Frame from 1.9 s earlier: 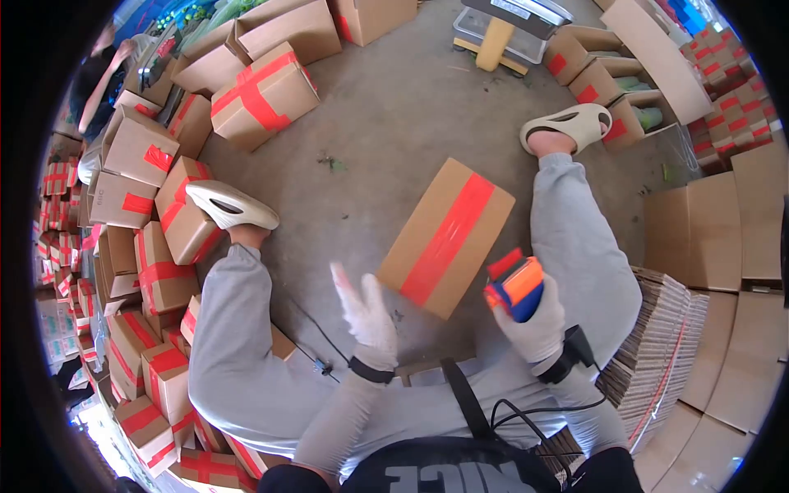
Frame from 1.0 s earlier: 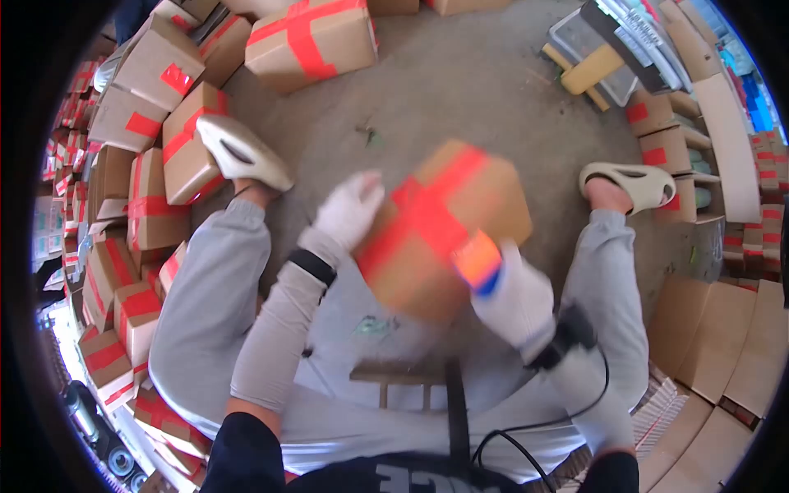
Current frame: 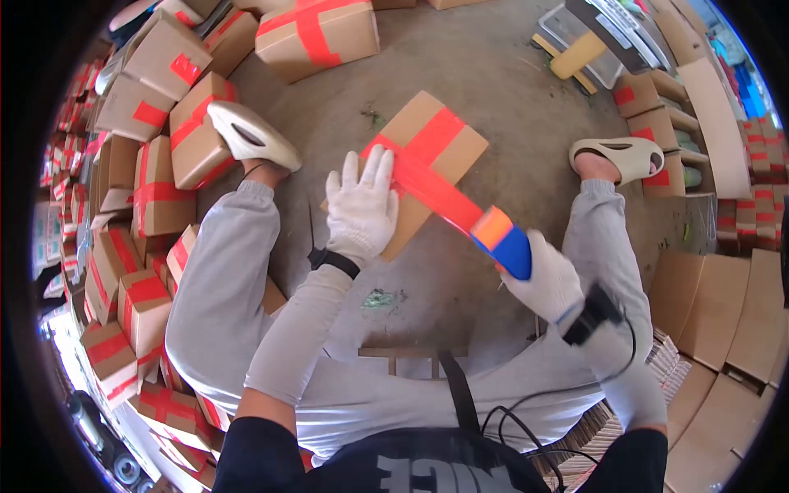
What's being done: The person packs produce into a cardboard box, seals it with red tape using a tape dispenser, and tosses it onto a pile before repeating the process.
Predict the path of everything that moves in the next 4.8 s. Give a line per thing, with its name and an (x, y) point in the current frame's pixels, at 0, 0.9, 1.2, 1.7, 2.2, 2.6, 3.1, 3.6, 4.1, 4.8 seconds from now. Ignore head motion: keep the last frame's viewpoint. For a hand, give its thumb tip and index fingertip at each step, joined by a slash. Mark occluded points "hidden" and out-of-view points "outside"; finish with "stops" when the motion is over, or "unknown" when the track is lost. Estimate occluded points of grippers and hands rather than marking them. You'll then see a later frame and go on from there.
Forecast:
orange and blue tape dispenser with red tape: (502, 242) (516, 216) (498, 130) (577, 146) (634, 177) (617, 227) (498, 243) (569, 141) (474, 218) (423, 236)
cardboard box with red tape: (407, 175) (445, 205) (407, 183) (94, 197) stops
cardboard box of green produce: (457, 4) (457, 4) (457, 4) (457, 4) outside (437, 208) (432, 244) (442, 217) (426, 242) (398, 242)
left hand: (388, 192)/(388, 153) (405, 169)/(398, 158) (344, 166)/(369, 172) outside outside (372, 248)/(370, 245) (411, 260)/(396, 238) (415, 240)/(391, 184) (383, 245)/(368, 205) (367, 211)/(384, 216)
right hand: (509, 269)/(524, 245) (489, 222)/(507, 214) (492, 133)/(462, 118) (582, 182)/(585, 129) (620, 198)/(649, 160) (612, 249)/(630, 204) (502, 266)/(516, 220) (559, 169)/(578, 109) (478, 244)/(486, 190) (442, 258)/(439, 216)

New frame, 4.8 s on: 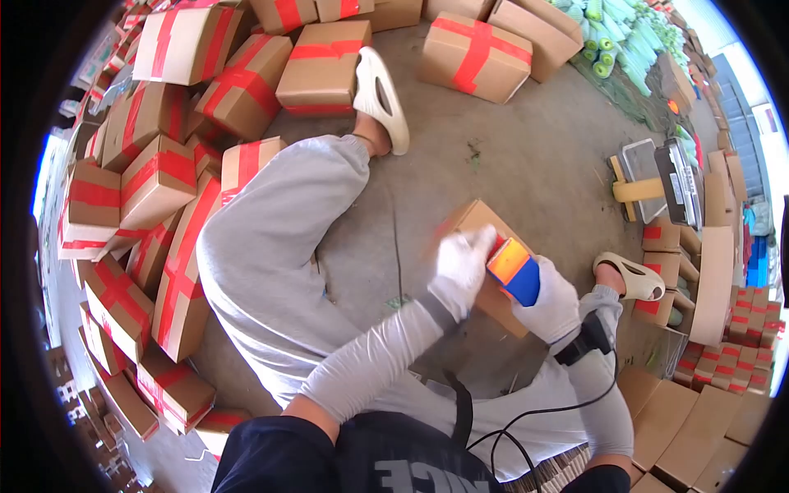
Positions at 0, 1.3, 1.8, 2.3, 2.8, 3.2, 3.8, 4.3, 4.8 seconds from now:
orange and blue tape dispenser with red tape: (513, 270) (528, 316) (537, 330) (559, 368) (561, 358) (551, 345) (521, 232) (534, 333) (529, 334)
cardboard box of green produce: (487, 265) (493, 275) (474, 278) (532, 285) (532, 285) (532, 285) (490, 237) (519, 282) (507, 221)
left hand: (492, 231)/(495, 241) (504, 251)/(519, 217) (440, 256)/(438, 258) (573, 342)/(570, 337) (564, 333)/(553, 334) (549, 313)/(545, 314) (465, 179)/(448, 157) (499, 254)/(498, 239) (493, 183)/(491, 164)
right hand: (518, 291)/(533, 262) (533, 333)/(540, 315) (539, 325)/(548, 323) (541, 371)/(578, 353) (539, 361)/(574, 343) (539, 356)/(566, 337) (521, 254)/(538, 244) (526, 335)/(546, 324) (527, 353)/(542, 341)

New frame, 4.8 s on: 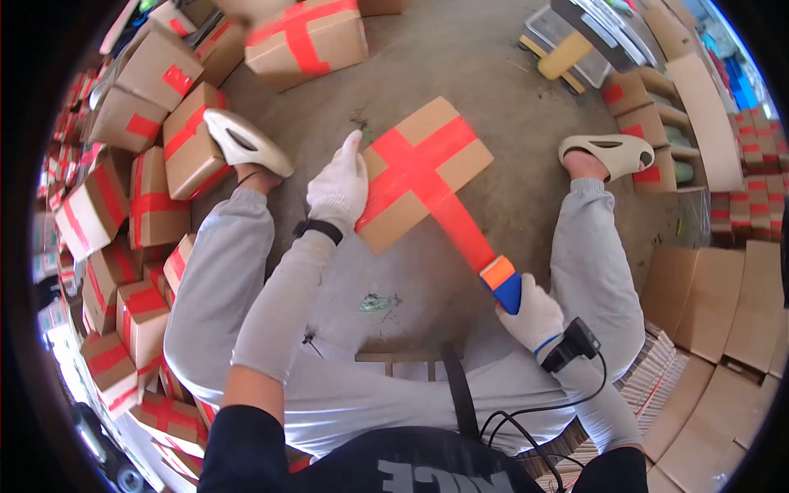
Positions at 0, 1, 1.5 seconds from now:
orange and blue tape dispenser with red tape: (502, 282) (508, 212) (57, 315)
cardboard box of green produce: (417, 175) (450, 210) hidden
left hand: (362, 154)/(355, 135) (413, 179)/(407, 170) (183, 154)/(202, 162)
right hand: (508, 304)/(521, 284) (485, 226)/(498, 205) (93, 360)/(52, 280)

